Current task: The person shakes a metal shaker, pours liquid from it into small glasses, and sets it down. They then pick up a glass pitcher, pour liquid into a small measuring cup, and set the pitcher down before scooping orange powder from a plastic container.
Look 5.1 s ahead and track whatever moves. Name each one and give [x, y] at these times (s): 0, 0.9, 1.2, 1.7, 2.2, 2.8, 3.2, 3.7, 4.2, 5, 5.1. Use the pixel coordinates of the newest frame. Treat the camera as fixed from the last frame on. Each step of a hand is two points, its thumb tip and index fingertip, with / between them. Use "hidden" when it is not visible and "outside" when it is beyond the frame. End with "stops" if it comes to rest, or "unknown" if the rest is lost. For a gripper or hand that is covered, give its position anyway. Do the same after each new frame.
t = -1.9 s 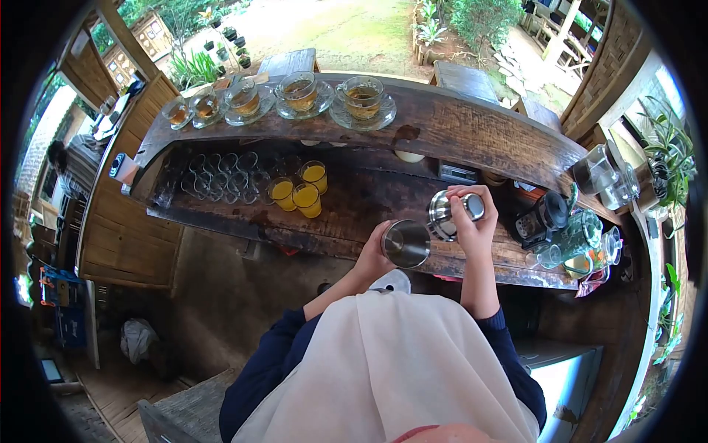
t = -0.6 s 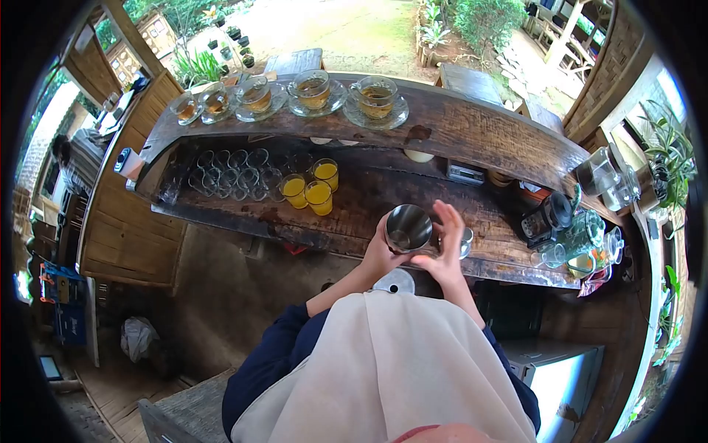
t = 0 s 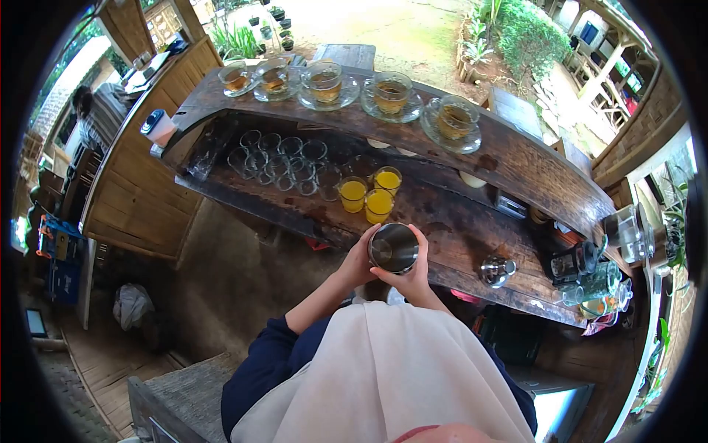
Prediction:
metal shaker cup: [394, 248] [373, 233] [371, 232] [369, 231] [373, 232] [358, 226] [328, 212] [283, 196] [283, 198] stops
left hand: [392, 270]/[378, 226] [380, 260]/[359, 215] [380, 261]/[357, 218] [377, 256]/[355, 218] [376, 257]/[360, 219] [355, 255]/[353, 212] [328, 243]/[324, 200] [289, 227]/[283, 186] [288, 226]/[283, 187] [281, 227]/[284, 192] [283, 229]/[286, 194]
right hand: [372, 272]/[409, 227] [354, 256]/[387, 214] [354, 255]/[388, 213] [352, 257]/[385, 213] [352, 255]/[388, 215] [333, 243]/[375, 210] [303, 229]/[345, 197] [259, 213]/[296, 178] [258, 215]/[293, 180] stops

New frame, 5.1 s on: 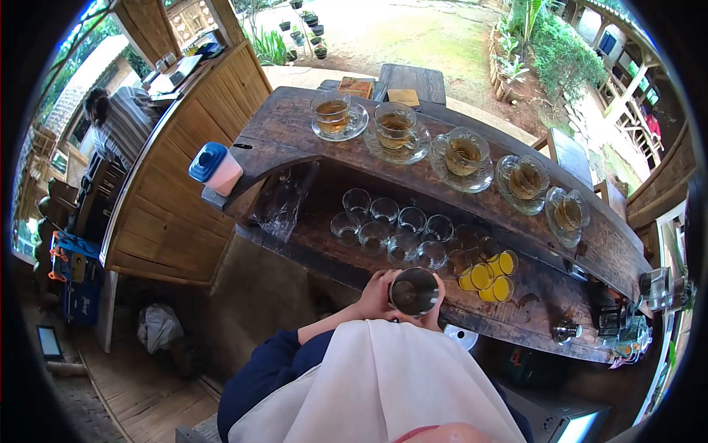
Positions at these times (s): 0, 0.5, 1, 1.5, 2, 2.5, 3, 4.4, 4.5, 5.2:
metal shaker cup: [414, 292] [372, 284] [308, 254] [288, 241] [282, 242] [250, 238] stops
metal spoon: hidden hidden hidden hidden [279, 202] [281, 197] [242, 225] [245, 204] [246, 204] [250, 218]
plastic container of orange powder: [223, 175] [223, 175] [223, 175] [223, 175] [223, 175] [223, 175] [223, 175] [249, 212] [252, 215] [255, 216]
blue plastic lid: [207, 162] [207, 162] [207, 162] [207, 162] [207, 162] [207, 162] [207, 162] [208, 203] [209, 205] [216, 210]
left hand: [405, 314]/[405, 273] [368, 304]/[371, 264] [320, 281]/[315, 238] [298, 267]/[299, 230] [276, 205]/[274, 201] [278, 212]/[274, 211] [233, 250]/[244, 248] [213, 229]/[199, 172] [215, 232]/[199, 175] [192, 204]/[220, 191]
right hand: [393, 315]/[432, 274] [353, 304]/[398, 273] [298, 274]/[339, 245] [290, 262]/[322, 231] [290, 262]/[321, 228] [288, 261]/[315, 234] [231, 258]/[218, 231] [221, 251]/[246, 219] [222, 253]/[245, 221] [223, 260]/[242, 236]

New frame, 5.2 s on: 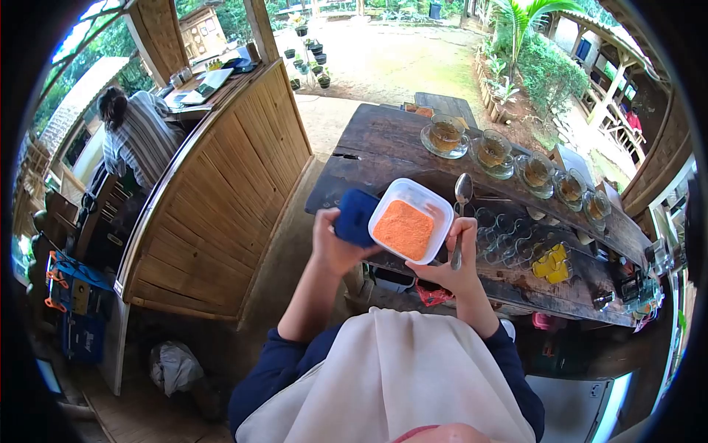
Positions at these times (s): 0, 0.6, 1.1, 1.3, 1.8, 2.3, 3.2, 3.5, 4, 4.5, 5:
metal spoon: [461, 213] [459, 218] [423, 247] [428, 237] [422, 235] [416, 249] [419, 236] [414, 231] [416, 249] [411, 240] [408, 225]
plastic container of orange powder: [410, 221] [398, 241] [398, 241] [401, 245] [401, 241] [395, 240] [399, 244] [401, 240] [394, 241] stops
blue plastic lid: [355, 217] [363, 220] [369, 222] [370, 223] [370, 221] [363, 222] [370, 222] stops
left hand: [331, 208]/[362, 195] [362, 220]/[409, 222] [368, 228]/[398, 224] [370, 230]/[400, 225] [372, 228]/[399, 224] [365, 225]/[391, 222] [370, 226]/[399, 225] [370, 224]/[403, 223] [365, 223]/[393, 220] [370, 223]/[393, 219] [367, 218]/[397, 216]
right hand: [406, 264]/[450, 231] [431, 263]/[451, 246] [425, 253]/[419, 256] [437, 243]/[434, 237] [437, 241]/[437, 235] [425, 247]/[418, 245] [434, 240]/[431, 234] [426, 246]/[426, 240] [426, 248]/[423, 246] [420, 237]/[415, 239] [424, 230]/[422, 227]

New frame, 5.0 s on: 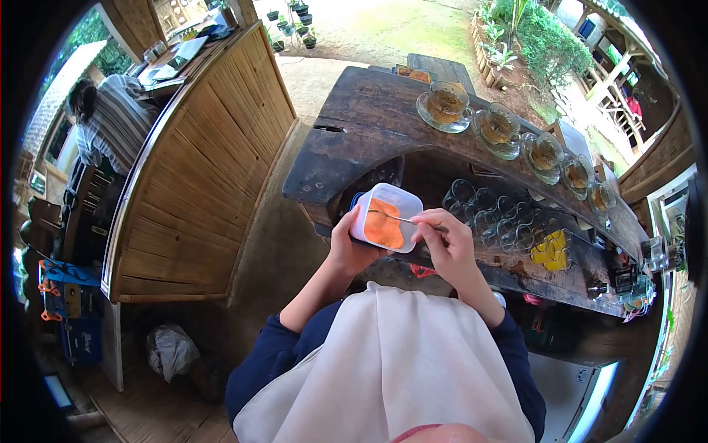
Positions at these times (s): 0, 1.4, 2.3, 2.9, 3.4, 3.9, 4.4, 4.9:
metal spoon: [403, 219] [396, 218] [392, 208] [400, 222] [408, 223] [402, 223] [405, 214] [420, 207]
left hand: [354, 205]/[388, 202] [361, 207]/[399, 210] [358, 201]/[394, 201] [361, 208]/[390, 204] [358, 209]/[389, 207] [347, 199]/[377, 193] [360, 202]/[382, 189] [357, 199]/[380, 187]
right hand: [421, 226]/[418, 222] [417, 242]/[407, 233] [413, 232]/[401, 221] [415, 236]/[411, 231] [411, 224]/[407, 224] [407, 218]/[405, 216] [415, 206]/[406, 207] [440, 195]/[428, 195]

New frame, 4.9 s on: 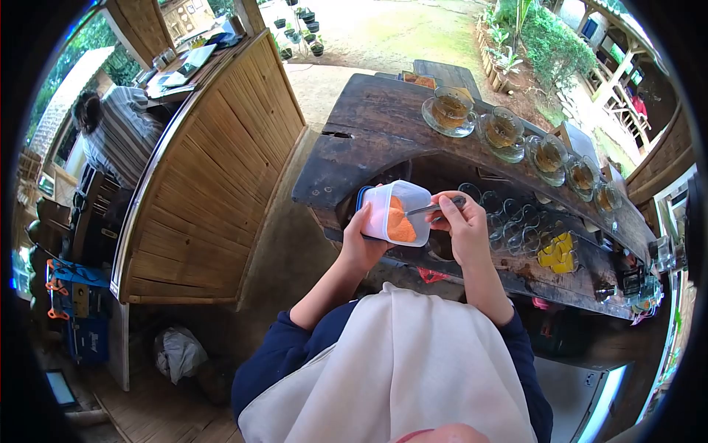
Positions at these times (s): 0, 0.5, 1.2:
metal spoon: [425, 209] [437, 203] [454, 227]
plastic container of orange powder: [396, 214] [414, 210] [416, 206]
blue plastic lid: [362, 197] [368, 197] [378, 198]
left hand: [364, 202]/[387, 191] [378, 202]/[415, 199] [380, 203]/[407, 190]
right hand: [444, 197]/[433, 198] [457, 226]/[454, 216] [466, 222]/[459, 220]

